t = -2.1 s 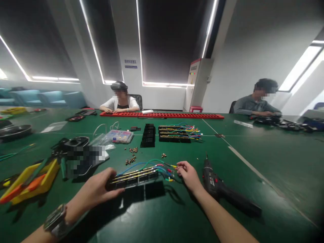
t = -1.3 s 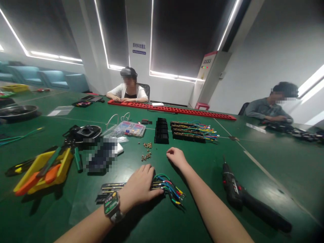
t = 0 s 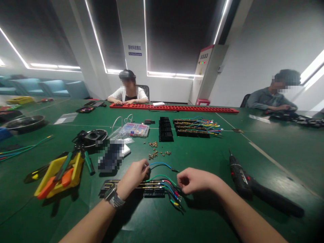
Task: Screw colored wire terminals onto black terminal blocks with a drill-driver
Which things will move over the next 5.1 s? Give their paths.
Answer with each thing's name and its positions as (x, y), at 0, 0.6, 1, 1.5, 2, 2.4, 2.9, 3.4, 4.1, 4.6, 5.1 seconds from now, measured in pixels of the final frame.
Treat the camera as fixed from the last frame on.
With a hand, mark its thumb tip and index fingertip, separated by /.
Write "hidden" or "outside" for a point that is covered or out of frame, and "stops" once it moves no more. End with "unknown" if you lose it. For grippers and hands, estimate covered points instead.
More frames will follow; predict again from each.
small black terminal block with brass contacts: (166, 138) (166, 138) (165, 137) (182, 145) (194, 163) (195, 162) (195, 162) (195, 162) (195, 162) (193, 163) (191, 169)
left hand: (150, 167)/(150, 169) (151, 170)/(150, 172) (151, 169)/(150, 172) (152, 170)/(150, 172) (154, 169)/(152, 172) (159, 171)/(156, 171) (160, 170)/(156, 172) (180, 176)/(183, 166) (187, 176)/(183, 180) (184, 168)/(178, 179) (180, 166)/(172, 179)
right hand: (186, 192)/(184, 191) (180, 158)/(181, 158) (166, 137)/(166, 133) (188, 149)/(184, 144) (200, 164)/(197, 161) (190, 176)/(186, 171) (187, 177)/(186, 174) (188, 176)/(188, 171) (192, 176)/(191, 174) (193, 168)/(193, 157) (192, 172)/(191, 162)

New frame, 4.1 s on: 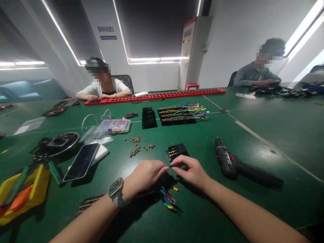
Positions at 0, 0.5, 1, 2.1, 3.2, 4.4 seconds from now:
small black terminal block with brass contacts: (178, 152) (176, 153) (174, 160) (173, 159) (170, 164) (172, 167)
left hand: (168, 169)/(165, 174) (161, 163)/(156, 176) (154, 163)/(147, 178) (161, 157)/(159, 167) (162, 162)/(160, 168) (162, 162)/(157, 171)
right hand: (173, 169)/(172, 167) (177, 159)/(176, 147) (176, 163)/(174, 154) (178, 157)/(172, 149) (167, 157)/(164, 157) (177, 173)/(168, 162)

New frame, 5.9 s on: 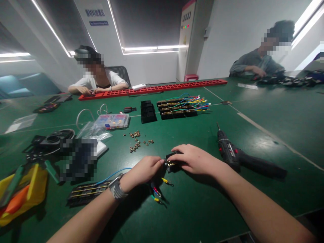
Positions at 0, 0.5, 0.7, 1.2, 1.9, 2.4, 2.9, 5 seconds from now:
left hand: (165, 160)/(160, 171) (164, 160)/(161, 170) (165, 162)/(161, 171) (163, 163)/(162, 165) stops
right hand: (180, 165)/(168, 160) (175, 165)/(168, 161) (173, 167)/(167, 162) (172, 166)/(167, 161) stops

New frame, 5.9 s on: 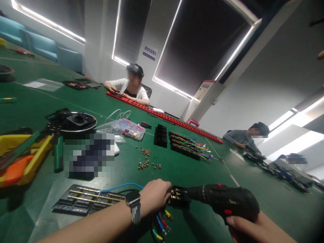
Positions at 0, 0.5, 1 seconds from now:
black and red cordless drill-driver: hidden (235, 204) (214, 172)

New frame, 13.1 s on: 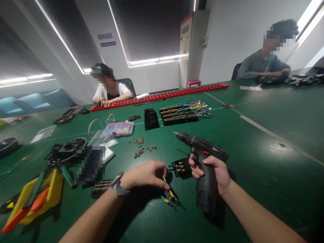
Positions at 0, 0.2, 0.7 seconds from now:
left hand: (169, 190)/(167, 179) (172, 183)/(169, 179) (172, 171)/(168, 179)

